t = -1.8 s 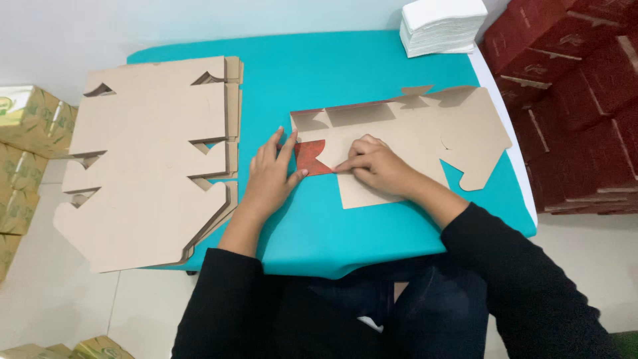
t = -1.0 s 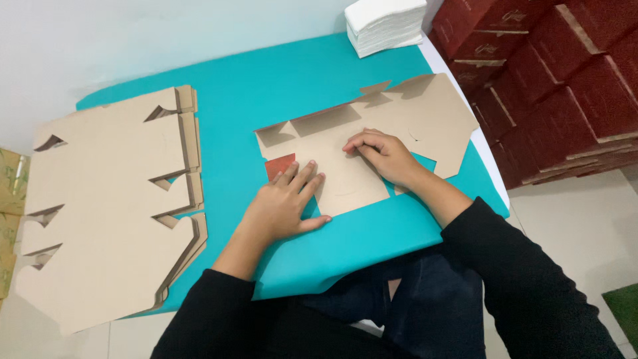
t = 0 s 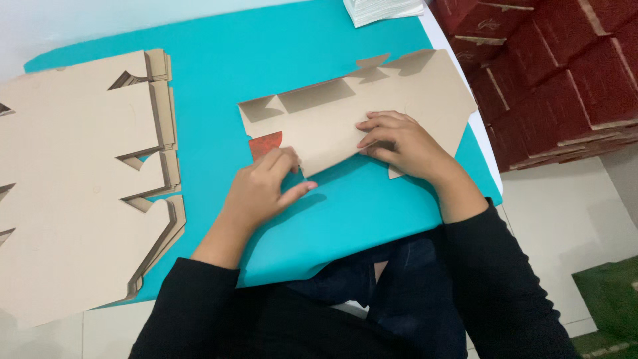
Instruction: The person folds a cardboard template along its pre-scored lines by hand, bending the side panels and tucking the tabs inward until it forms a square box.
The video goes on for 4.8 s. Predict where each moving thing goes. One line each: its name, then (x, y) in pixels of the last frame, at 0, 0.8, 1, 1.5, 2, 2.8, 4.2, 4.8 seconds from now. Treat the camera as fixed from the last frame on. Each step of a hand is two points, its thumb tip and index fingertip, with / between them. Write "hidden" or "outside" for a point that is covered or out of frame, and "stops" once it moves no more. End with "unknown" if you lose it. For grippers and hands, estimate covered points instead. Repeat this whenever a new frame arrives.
red and brown cardboard box template: (355, 116) (356, 118) (356, 116) (359, 115) (314, 131) (309, 128) stops
left hand: (313, 184)/(294, 173) (331, 194)/(314, 162) (330, 194)/(313, 162) (329, 192)/(317, 157) (303, 174)/(272, 140) (299, 163)/(298, 150) (318, 183)/(317, 156) (340, 157)/(333, 134)
right hand: (366, 152)/(360, 148) (329, 166)/(322, 162) (336, 162)/(332, 157) (378, 147)/(367, 143) (352, 164)/(343, 138) (359, 173)/(347, 156) (365, 152)/(358, 151) (394, 194)/(386, 133)

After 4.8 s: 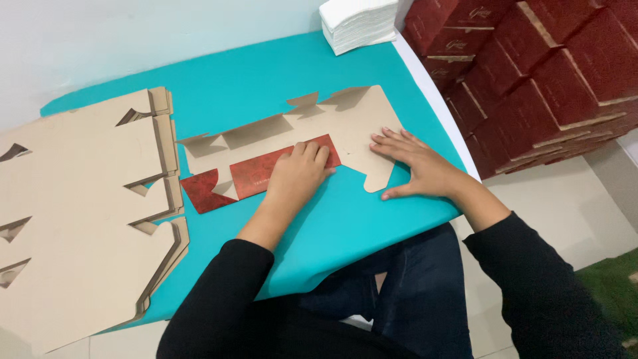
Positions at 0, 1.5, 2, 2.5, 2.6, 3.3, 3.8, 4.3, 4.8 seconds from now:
red and brown cardboard box template: (297, 146) (294, 146) (293, 145) (296, 140) (296, 141) (319, 135) (318, 150) (316, 147) (313, 141)
left hand: (330, 172)/(322, 152) (346, 186)/(345, 161) (345, 186)/(346, 161) (328, 182)/(326, 160) (332, 189)/(323, 165) (375, 246)/(353, 186) (335, 257)/(318, 213) (331, 241)/(321, 216) (332, 228)/(317, 219)
right hand: (381, 202)/(369, 147) (360, 164)/(354, 160) (404, 149)/(401, 147) (392, 169)/(391, 153) (392, 169)/(391, 162) (369, 197)/(361, 173) (364, 232)/(355, 197) (369, 232)/(362, 212) (361, 216)/(356, 208)

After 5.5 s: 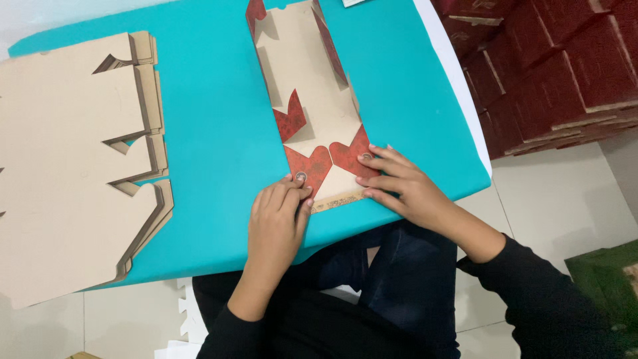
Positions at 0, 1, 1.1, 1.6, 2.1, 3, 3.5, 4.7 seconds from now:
red and brown cardboard box template: (313, 108) (305, 114) (313, 109) (303, 91) (307, 83) (324, 90) (327, 91) (314, 84)
left hand: (312, 200)/(310, 193) (202, 79)/(189, 65) (199, 79)/(184, 65) (217, 103)/(202, 75) (233, 106)/(226, 98) (254, 112)/(253, 102) (266, 131)/(257, 94) (258, 125)/(257, 117)
right hand: (363, 194)/(359, 184) (362, 204)/(360, 198) (390, 185)/(387, 183) (329, 80)/(319, 55) (280, 107)/(278, 95) (282, 124)/(281, 113) (282, 123)/(274, 104) (281, 124)/(271, 107)

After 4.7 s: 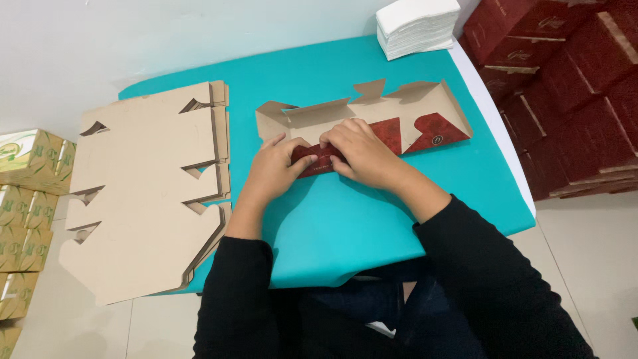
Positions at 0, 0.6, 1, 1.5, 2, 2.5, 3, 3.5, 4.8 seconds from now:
red and brown cardboard box template: (364, 125) (357, 109) (359, 120) (359, 120) (364, 120) (359, 112) (361, 111) (348, 109) (333, 110)
left hand: (313, 158)/(312, 151) (312, 148)/(306, 143) (310, 150)/(305, 144) (303, 149)/(306, 142) (314, 145)/(312, 141) (327, 149)/(322, 139) (315, 143)/(322, 134) (316, 147)/(319, 139) (323, 147)/(314, 143)
right hand: (332, 158)/(325, 143) (324, 154)/(320, 136) (326, 158)/(323, 136) (332, 155)/(333, 149) (340, 142)/(330, 135) (335, 138)/(324, 124) (387, 127)/(385, 129) (341, 130)/(338, 127) (342, 139)/(321, 123)

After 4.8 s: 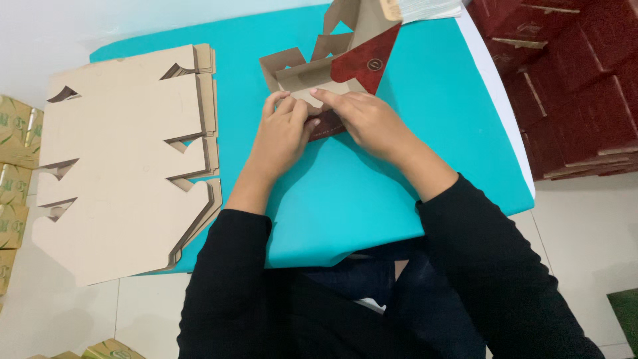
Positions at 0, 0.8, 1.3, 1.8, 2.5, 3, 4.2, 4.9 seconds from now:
red and brown cardboard box template: (331, 80) (329, 81) (327, 84) (336, 87) (336, 60) (312, 68) (297, 75) (296, 76)
left hand: (318, 121)/(309, 116) (321, 123)/(316, 104) (325, 121)/(322, 118) (308, 110)/(307, 83) (330, 136)/(338, 125) (323, 118)/(319, 73) (300, 115)/(298, 105) (305, 114)/(303, 99)
right hand: (340, 112)/(317, 93) (345, 114)/(317, 73) (392, 69)/(392, 47) (374, 73)/(379, 43) (361, 106)/(355, 109) (330, 129)/(336, 96) (330, 109)/(333, 102) (321, 115)/(310, 96)

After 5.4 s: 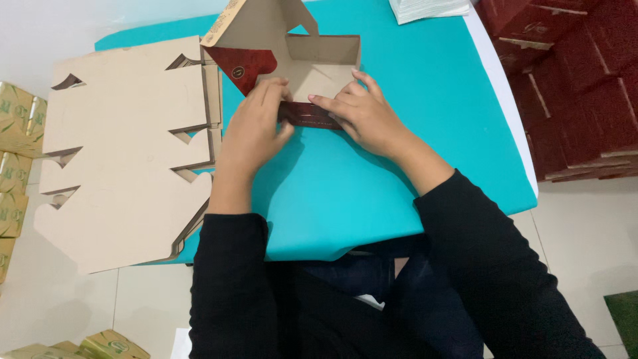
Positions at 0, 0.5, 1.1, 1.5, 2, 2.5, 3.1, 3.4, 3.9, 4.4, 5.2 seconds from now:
red and brown cardboard box template: (299, 72) (301, 70) (301, 71) (298, 71) (302, 71) (310, 69) (312, 70) (311, 70) (311, 70) (312, 71) (326, 86)
left hand: (283, 123)/(288, 98) (306, 108)/(309, 93) (303, 102)/(314, 71) (306, 100)/(294, 104) (313, 96)/(306, 88) (322, 102)/(314, 99) (318, 103)/(326, 81) (299, 95)/(303, 94) (300, 87)/(311, 96) (317, 93)/(305, 108) (291, 113)/(293, 118)
right hand: (330, 114)/(314, 99) (334, 112)/(316, 95) (332, 111)/(320, 102) (332, 110)/(328, 110) (333, 108)/(330, 110) (335, 106)/(333, 108) (336, 106)/(335, 109) (336, 105)/(335, 107) (337, 106)/(335, 108) (334, 109)/(334, 109) (393, 54)/(403, 34)

